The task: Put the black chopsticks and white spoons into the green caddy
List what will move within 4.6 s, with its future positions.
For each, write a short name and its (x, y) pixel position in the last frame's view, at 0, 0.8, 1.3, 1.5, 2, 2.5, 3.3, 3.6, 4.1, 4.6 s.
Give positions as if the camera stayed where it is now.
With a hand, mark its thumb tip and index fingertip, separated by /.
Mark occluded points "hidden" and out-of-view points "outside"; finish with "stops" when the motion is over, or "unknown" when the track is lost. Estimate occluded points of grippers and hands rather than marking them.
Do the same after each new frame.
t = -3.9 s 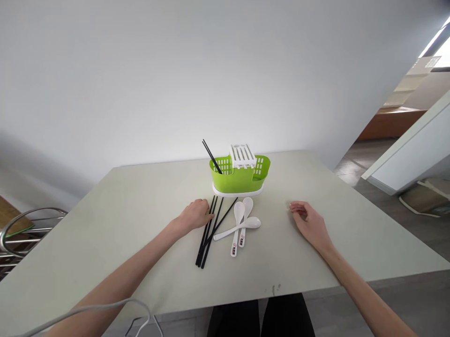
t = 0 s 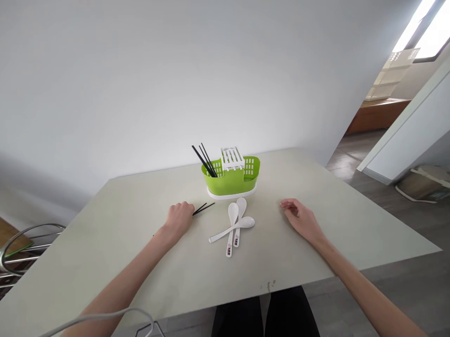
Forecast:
pair of black chopsticks: (187, 217) (209, 209) (211, 215) (213, 214) (218, 212) (221, 213) (187, 156) (199, 159) (204, 162) hidden
left hand: (186, 218)/(190, 223) (201, 203)/(203, 204) (208, 210)/(210, 210) (211, 210)/(212, 210) (208, 206)/(210, 207) (210, 206)/(211, 208) (184, 150)/(180, 154) (203, 160)/(197, 162) (206, 162)/(199, 164) (236, 225)/(228, 225)
right hand: (286, 210)/(282, 206) (244, 224)/(232, 218) (241, 230)/(229, 227) (246, 230)/(234, 229) (254, 227)/(243, 228) (258, 228)/(247, 228) (293, 224)/(288, 224) stops

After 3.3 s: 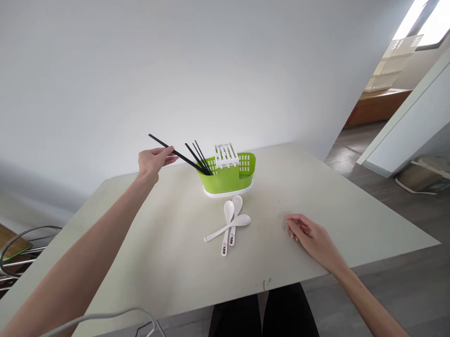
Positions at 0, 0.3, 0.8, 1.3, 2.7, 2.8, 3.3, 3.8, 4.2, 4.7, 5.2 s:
pair of black chopsticks: (178, 154) (191, 157) (196, 161) hidden hidden hidden hidden hidden hidden hidden hidden
white spoon: (229, 226) (229, 226) (229, 226) (233, 223) (213, 180) (209, 158) (198, 162) (195, 168) stops
left hand: (175, 149)/(172, 152) (197, 159)/(190, 161) (200, 160)/(193, 163) (231, 224)/(223, 224) (186, 209)/(197, 215) (185, 206)/(195, 212) (194, 206)/(197, 213) (197, 206)/(197, 210) (198, 206)/(199, 211) (200, 207)/(201, 211) (202, 208)/(202, 212)
right hand: (289, 221)/(285, 222) (289, 220)/(284, 221) (289, 219)/(285, 221) (289, 220)/(286, 221) (207, 176)/(215, 186) (204, 153)/(213, 164) (195, 163)/(200, 163) (195, 172)/(197, 171) (206, 187)/(198, 182) (241, 202)/(237, 195) (242, 202)/(238, 204)

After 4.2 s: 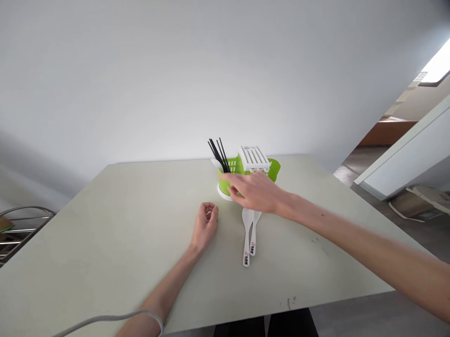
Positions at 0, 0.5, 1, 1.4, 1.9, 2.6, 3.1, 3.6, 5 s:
white spoon: (254, 229) (254, 229) (255, 226) (269, 222) (239, 148) (220, 170) (238, 173) stops
white spoon: (247, 234) (247, 234) (247, 234) (247, 234) (247, 234) (247, 234) (247, 234) (247, 234) (225, 161)
left hand: (218, 205)/(216, 210) (221, 207)/(218, 210) (222, 208)/(219, 212) (223, 209)/(221, 213) (223, 211)/(221, 214) (225, 215)/(223, 217) stops
right hand: (233, 186)/(224, 180) (262, 207)/(256, 198) (260, 206)/(255, 207) (272, 195)/(268, 200) (255, 130)/(245, 129) (222, 167)/(223, 170) (236, 180)/(230, 175) (251, 216)/(249, 206) (225, 150)/(226, 153)

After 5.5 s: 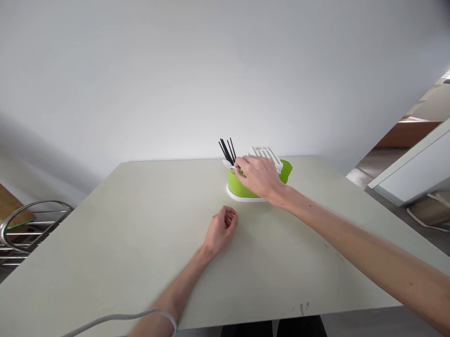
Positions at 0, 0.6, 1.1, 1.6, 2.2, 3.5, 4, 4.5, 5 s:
green utensil caddy: (257, 180) (257, 180) (260, 176) (264, 174) (292, 167) (301, 162) stops
white spoon: (236, 170) (301, 150) stops
left hand: (237, 216)/(236, 217) (238, 216)/(236, 218) (239, 215)/(236, 217) (240, 216)/(238, 218) (239, 215)/(236, 218) (235, 218)/(222, 226) stops
right hand: (238, 167)/(238, 171) (276, 172)/(275, 161) (271, 193)/(276, 177) (276, 193)/(279, 177) (303, 184)/(308, 172) (281, 203)/(276, 204) stops

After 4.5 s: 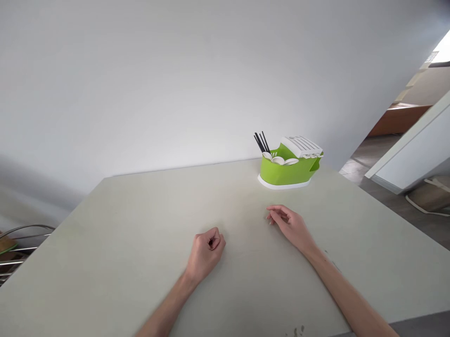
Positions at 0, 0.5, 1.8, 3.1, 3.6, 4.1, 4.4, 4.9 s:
green utensil caddy: (289, 166) (289, 166) (289, 166) (281, 168) (256, 179) (239, 188) stops
left hand: (223, 238)/(209, 247) (223, 238)/(210, 248) (222, 236)/(210, 247) (224, 238)/(212, 247) (223, 242)/(212, 248) (223, 244)/(213, 249) (218, 239)/(208, 244) (214, 227)/(203, 236)
right hand: (271, 211)/(267, 212) (271, 211)/(267, 212) (271, 210)/(267, 211) (291, 197)/(298, 172) (268, 211)/(273, 182) (262, 224)/(257, 194) (281, 215)/(278, 204) (282, 215)/(277, 211)

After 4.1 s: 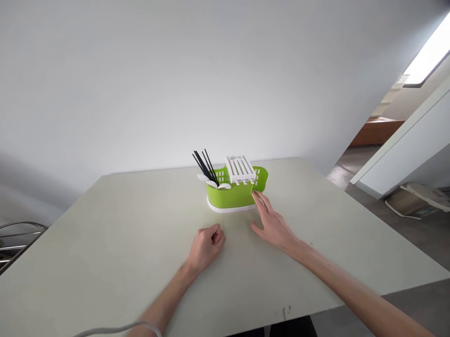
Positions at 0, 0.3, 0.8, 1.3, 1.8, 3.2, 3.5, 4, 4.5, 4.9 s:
bundle of black chopsticks: (207, 168) (207, 168) (207, 168) (207, 168) (219, 165) (130, 249) (108, 275) (100, 284) (104, 283) (104, 283)
left hand: (220, 238)/(210, 242) (215, 233)/(206, 238) (211, 223)/(202, 230) (187, 154)/(188, 163) (222, 147)/(214, 148) (157, 200)/(138, 201) (147, 214)/(136, 225) (143, 227)/(138, 221) (119, 219)/(123, 218) (172, 203)/(167, 195)
right hand: (255, 220)/(251, 193) (273, 212)/(270, 203) (273, 213)/(270, 209) (273, 213)/(268, 209) (272, 213)/(267, 209) (274, 217)/(269, 213) stops

